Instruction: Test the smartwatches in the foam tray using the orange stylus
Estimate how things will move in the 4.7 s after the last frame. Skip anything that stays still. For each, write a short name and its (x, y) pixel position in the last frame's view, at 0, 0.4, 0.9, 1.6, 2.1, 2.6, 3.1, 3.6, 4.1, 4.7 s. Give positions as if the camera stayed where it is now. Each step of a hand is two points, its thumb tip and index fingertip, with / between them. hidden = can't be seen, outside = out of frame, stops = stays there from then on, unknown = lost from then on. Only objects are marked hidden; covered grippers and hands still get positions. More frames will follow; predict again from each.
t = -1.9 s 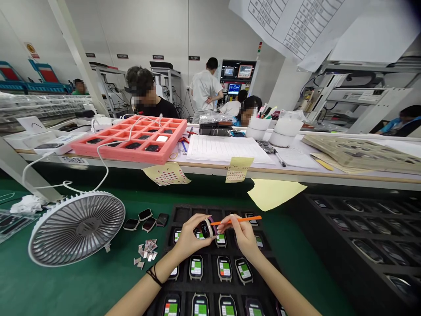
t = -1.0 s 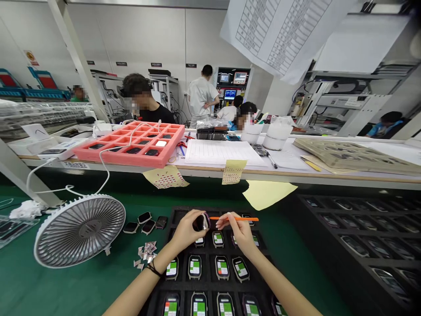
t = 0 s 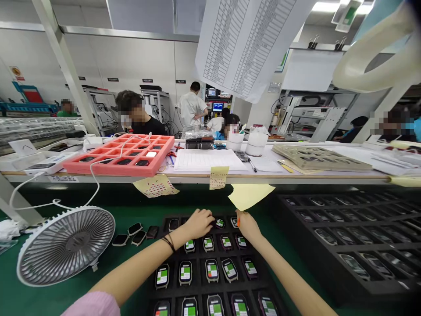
orange stylus: (238, 220) (234, 217) (240, 211) (232, 212) (207, 212) (208, 220) stops
purple smartwatch: (220, 223) (220, 220) (208, 213) (190, 223) (178, 222) (181, 225) stops
silver smartwatch: (234, 222) (234, 222) (234, 220) (229, 218) (199, 215) (198, 224) stops
left hand: (210, 225)/(213, 221) (216, 229)/(222, 220) (212, 221)/(210, 212) (190, 221)/(191, 215) (179, 220)/(180, 216) (181, 223)/(182, 217) stops
right hand: (240, 218)/(235, 215) (236, 216)/(232, 215) (232, 209)/(230, 214) (227, 210)/(223, 211) (199, 226)/(196, 211) (199, 225)/(195, 219) (202, 220)/(197, 214) (201, 220)/(197, 216) stops

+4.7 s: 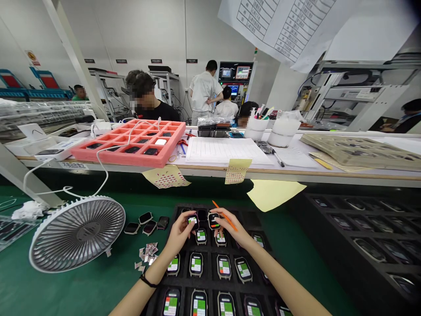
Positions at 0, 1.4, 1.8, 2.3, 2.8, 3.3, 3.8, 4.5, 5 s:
right hand: (215, 218)/(211, 214) (212, 223)/(208, 219) (211, 224)/(208, 218) (210, 225)/(207, 215) (212, 221)/(210, 216) (215, 219)/(210, 215) (213, 221)/(209, 215) (213, 222)/(209, 215) (212, 224)/(209, 214)

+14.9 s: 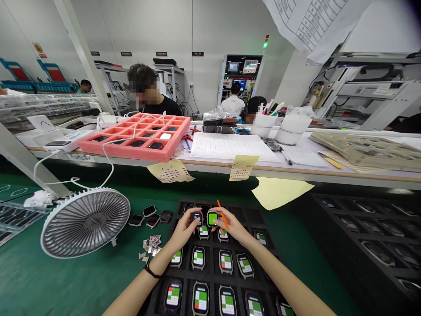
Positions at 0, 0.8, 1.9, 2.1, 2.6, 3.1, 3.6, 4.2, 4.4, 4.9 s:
orange stylus: (223, 216) (224, 215) (224, 214) (224, 214) (224, 214) (225, 214) (223, 214) (215, 223) (216, 221) (218, 229)
purple smartwatch: (197, 219) (197, 216) (198, 219) (198, 219) (198, 218) (197, 217) (196, 216) (202, 227) (202, 230) (203, 233)
silver smartwatch: (212, 219) (215, 218) (215, 218) (215, 218) (215, 217) (213, 214) (213, 214) (209, 224) (209, 227) (210, 231)
left hand: (200, 217)/(202, 210) (202, 220)/(201, 208) (197, 215)/(201, 209) (199, 216)/(201, 209) (198, 216)/(201, 209) (196, 214)/(200, 208) (199, 218)/(200, 207) (203, 231)/(210, 217) (207, 235)/(211, 219) (214, 241)/(213, 222)
right hand: (213, 220)/(210, 212) (213, 223)/(211, 211) (213, 220)/(212, 211) (214, 220)/(211, 211) (214, 219)/(212, 211) (215, 219)/(212, 207) (213, 221)/(211, 208) (206, 228)/(202, 212) (207, 230)/(202, 213) (209, 233)/(201, 223)

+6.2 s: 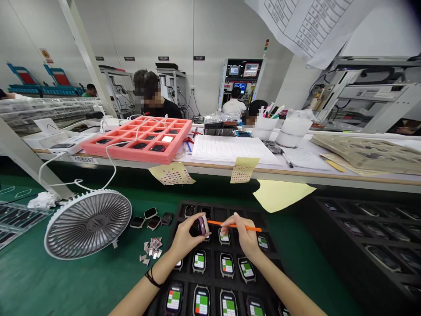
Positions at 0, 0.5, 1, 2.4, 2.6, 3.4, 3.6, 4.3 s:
orange stylus: (235, 226) (234, 230) (232, 229) (225, 222) (224, 225) (266, 237) (274, 241) (250, 214)
purple smartwatch: (199, 227) (199, 229) (200, 228) (202, 228) (204, 230) (220, 224) (224, 226) (216, 212)
silver smartwatch: (206, 226) (206, 227) (207, 226) (208, 225) (211, 226) (243, 237) (246, 237) (239, 217)
left hand: (206, 233)/(205, 214) (207, 235)/(206, 216) (205, 234)/(207, 216) (205, 233)/(208, 217) (206, 234)/(211, 217) (226, 229)/(223, 214) (228, 232)/(225, 213) (217, 214)/(221, 213)
right hand: (235, 215)/(221, 228) (233, 219)/(219, 231) (226, 220)/(213, 230) (215, 227)/(217, 229) (207, 232)/(221, 229) (245, 238)/(264, 242) (249, 239)/(270, 246) (238, 213)/(249, 217)

